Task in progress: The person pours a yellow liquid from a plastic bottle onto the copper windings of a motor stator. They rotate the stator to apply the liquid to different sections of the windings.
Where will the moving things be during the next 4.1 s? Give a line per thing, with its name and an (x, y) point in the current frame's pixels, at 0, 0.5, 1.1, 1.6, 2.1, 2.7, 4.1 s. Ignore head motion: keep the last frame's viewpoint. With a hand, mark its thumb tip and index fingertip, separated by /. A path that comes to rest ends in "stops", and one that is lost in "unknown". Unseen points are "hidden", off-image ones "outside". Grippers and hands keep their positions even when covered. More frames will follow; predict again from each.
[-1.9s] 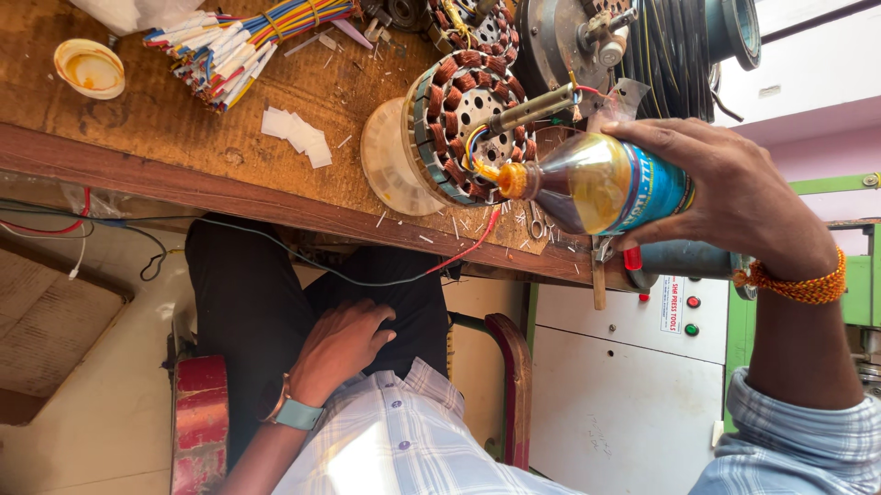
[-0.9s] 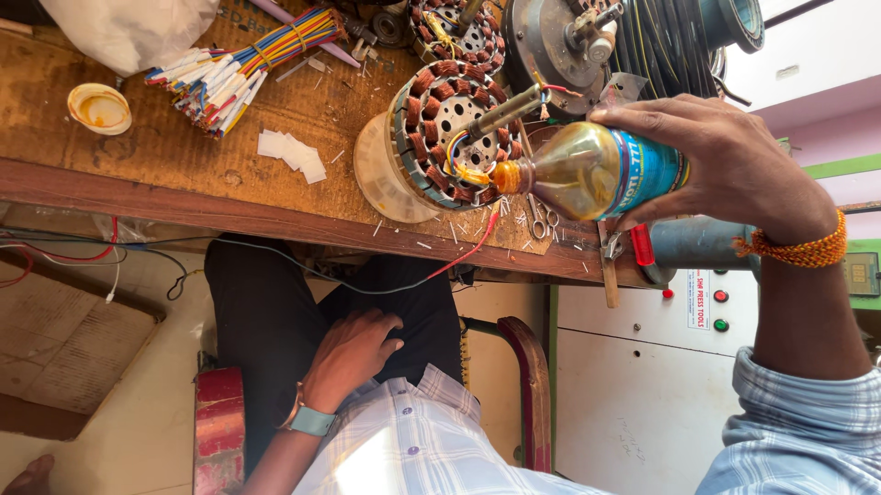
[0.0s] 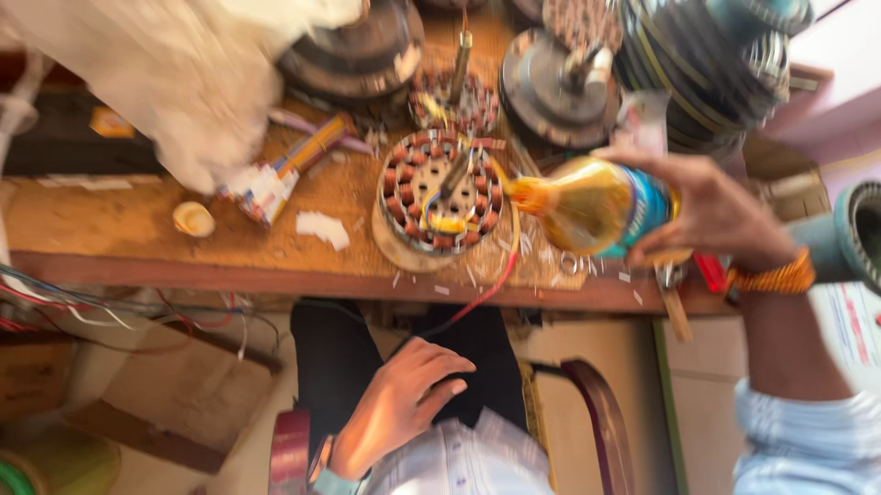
plastic bottle of yellow liquid with blue label: (613, 209) (742, 288) (778, 348) (812, 336) (760, 144) (514, 70) (571, 95)
motor stator with copper windings and shaft: (440, 190) (452, 193) (447, 205) (461, 184) stops
round translucent plastic container: (410, 245) (432, 242) (433, 251) (454, 237) (418, 222) stops
left hand: (456, 386)/(460, 365) (482, 254)/(438, 218) (468, 249)/(485, 218) (487, 236)/(458, 196) (457, 366)/(460, 350) (469, 377)/(468, 369) (483, 383)/(467, 385)
right hand: (632, 270)/(606, 157) (749, 323)/(764, 250) (764, 387)/(793, 325) (805, 382)/(827, 324) (708, 197)/(794, 98) (556, 107)/(481, 19) (604, 136)/(523, 62)

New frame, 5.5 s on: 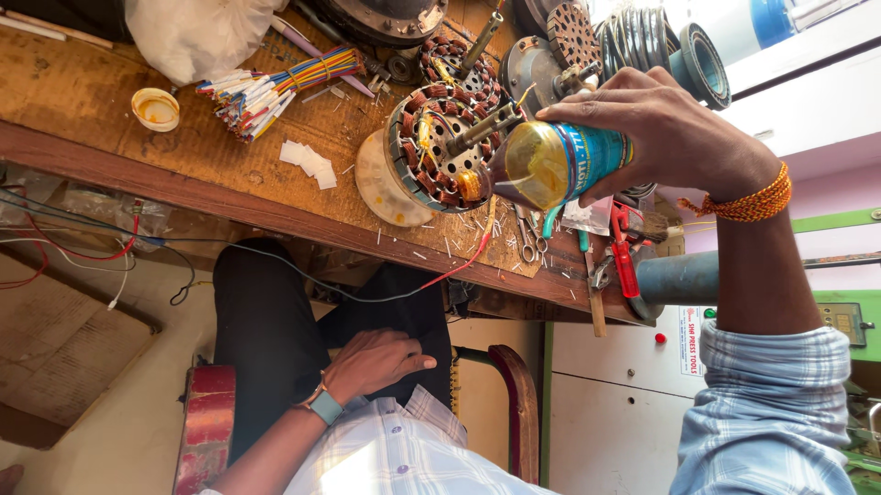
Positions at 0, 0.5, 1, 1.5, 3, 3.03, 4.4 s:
plastic bottle of yellow liquid with blue label: (567, 161) (582, 148) (583, 142) (591, 115) (564, 80) (571, 84) (680, 352)
motor stator with copper windings and shaft: (445, 147) (445, 147) (445, 147) (445, 147) (445, 147) (445, 147) (462, 161)
left hand: (433, 363)/(409, 365) (433, 359)/(408, 363) (434, 354)/(409, 359) (432, 352)/(409, 357) (437, 348)/(413, 350) (439, 349)/(418, 350) (564, 157)/(542, 115)
right hand: (591, 206)/(544, 117) (608, 189)/(563, 102) (610, 184)/(564, 100) (608, 159)/(565, 73) (582, 130)/(544, 33) (585, 136)/(551, 37) (669, 382)/(689, 340)

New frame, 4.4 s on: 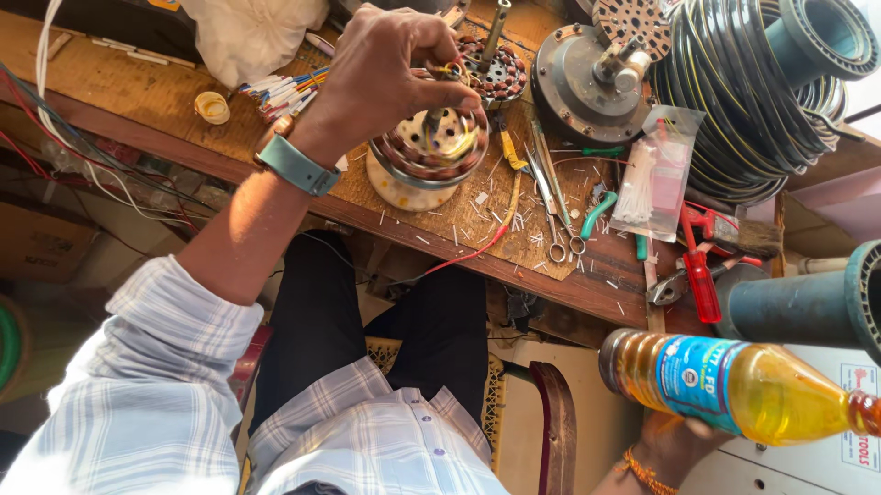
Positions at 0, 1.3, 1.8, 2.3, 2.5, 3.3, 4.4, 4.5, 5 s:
plastic bottle of yellow liquid with blue label: (730, 385) (475, 11) (498, 27) (525, 43) (519, 30) (524, 19) (641, 241) (682, 286) (711, 304)
motor stator with copper windings and shaft: (428, 132) (409, 107) (409, 107) (409, 107) (409, 107) (409, 107) (409, 107) (409, 107) (433, 130)
left hand: (480, 100)/(456, 57) (323, 261)/(371, 289) (334, 263)/(380, 296) (337, 265)/(383, 298) (341, 263)/(385, 296) (334, 257)/(382, 292) (344, 178)/(348, 183) (371, 112)/(360, 104) (468, 86)/(429, 57)
right hand: (696, 420)/(757, 375) (499, 69)/outside (516, 78)/outside (531, 90)/(504, 5) (528, 76)/outside (528, 59)/outside (602, 282)/(639, 183) (610, 312)/(659, 232) (675, 344)/(760, 278)

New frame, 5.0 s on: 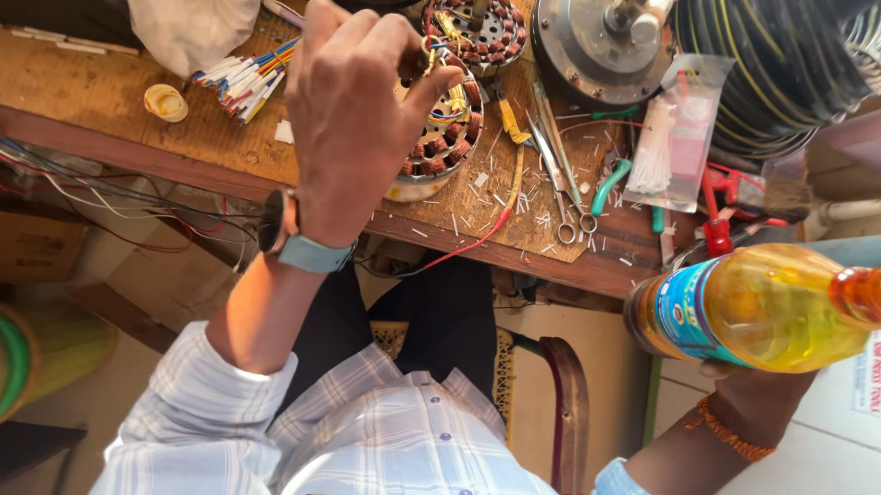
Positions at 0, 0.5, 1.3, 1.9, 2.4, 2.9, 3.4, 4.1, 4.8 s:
plastic bottle of yellow liquid with blue label: (743, 309) (796, 306) outside outside outside outside outside (570, 32) (577, 58)
motor stator with copper windings and shaft: (424, 121) (434, 127) (375, 97) stops
left hand: (461, 81)/(411, 50) (460, 86)/(436, 53) (360, 324)/(380, 303) (366, 298)/(372, 295) (371, 303)/(377, 302) (374, 304)/(380, 303) (377, 306)/(383, 303) stops
right hand: (704, 357)/(800, 276) (757, 360)/(875, 301) (597, 91)/outside (498, 44)/outside (499, 42)/outside (506, 38)/outside (536, 53)/outside (583, 90)/outside (580, 96)/outside

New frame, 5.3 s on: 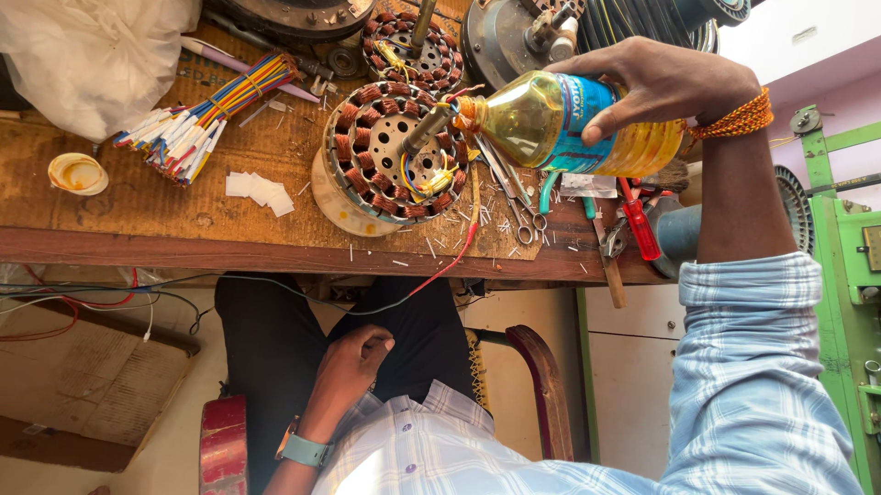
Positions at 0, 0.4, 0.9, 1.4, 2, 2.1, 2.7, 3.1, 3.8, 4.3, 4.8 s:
plastic bottle of yellow liquid with blue label: (571, 124) (577, 137) (583, 162) (583, 183) (583, 171) (583, 167) (587, 169) (574, 164) (578, 152) (579, 157) (572, 150)
left hand: (390, 343)/(389, 338) (390, 344)/(389, 338) (393, 343)/(391, 339) (395, 345)/(392, 342) (393, 343)/(389, 339) (392, 341)/(388, 337) (383, 329)/(390, 341) (381, 328)/(390, 342) (379, 327)/(392, 343) (375, 324)/(391, 339) (371, 322)/(391, 338)
right hand: (588, 147)/(545, 74) (594, 156)/(554, 90) (602, 183)/(556, 117) (605, 211)/(552, 138) (608, 208)/(552, 122) (611, 209)/(552, 114) (624, 229)/(558, 117) (610, 219)/(554, 112) (608, 204)/(561, 102) (608, 204)/(556, 103) (609, 203)/(551, 97)

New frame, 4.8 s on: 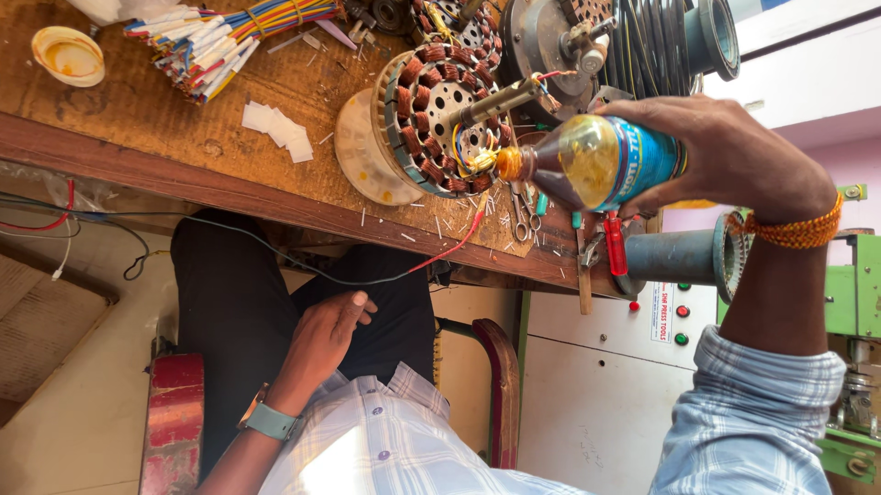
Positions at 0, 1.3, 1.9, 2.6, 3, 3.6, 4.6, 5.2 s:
plastic bottle of yellow liquid with blue label: (608, 162) (604, 72) (587, 39) (568, 20) (601, 57) (604, 251) (616, 263) (629, 262)
motor stator with copper windings and shaft: (445, 120) (445, 120) (445, 120) (445, 120) (445, 120) (445, 120) (480, 142) (500, 141)
left hand: (361, 293)/(370, 314) (353, 281)/(367, 304) (349, 277)/(367, 301) (345, 274)/(365, 298) (346, 276)/(366, 300) (365, 291)/(380, 306) (530, 140)/(530, 127) (559, 151)/(538, 86)
right hand: (629, 218)/(603, 108) (622, 115)/(600, 11) (604, 92)/outside (591, 80)/outside (612, 101)/outside (625, 293)/(616, 195) (599, 296)/(628, 250) (612, 295)/(640, 245)

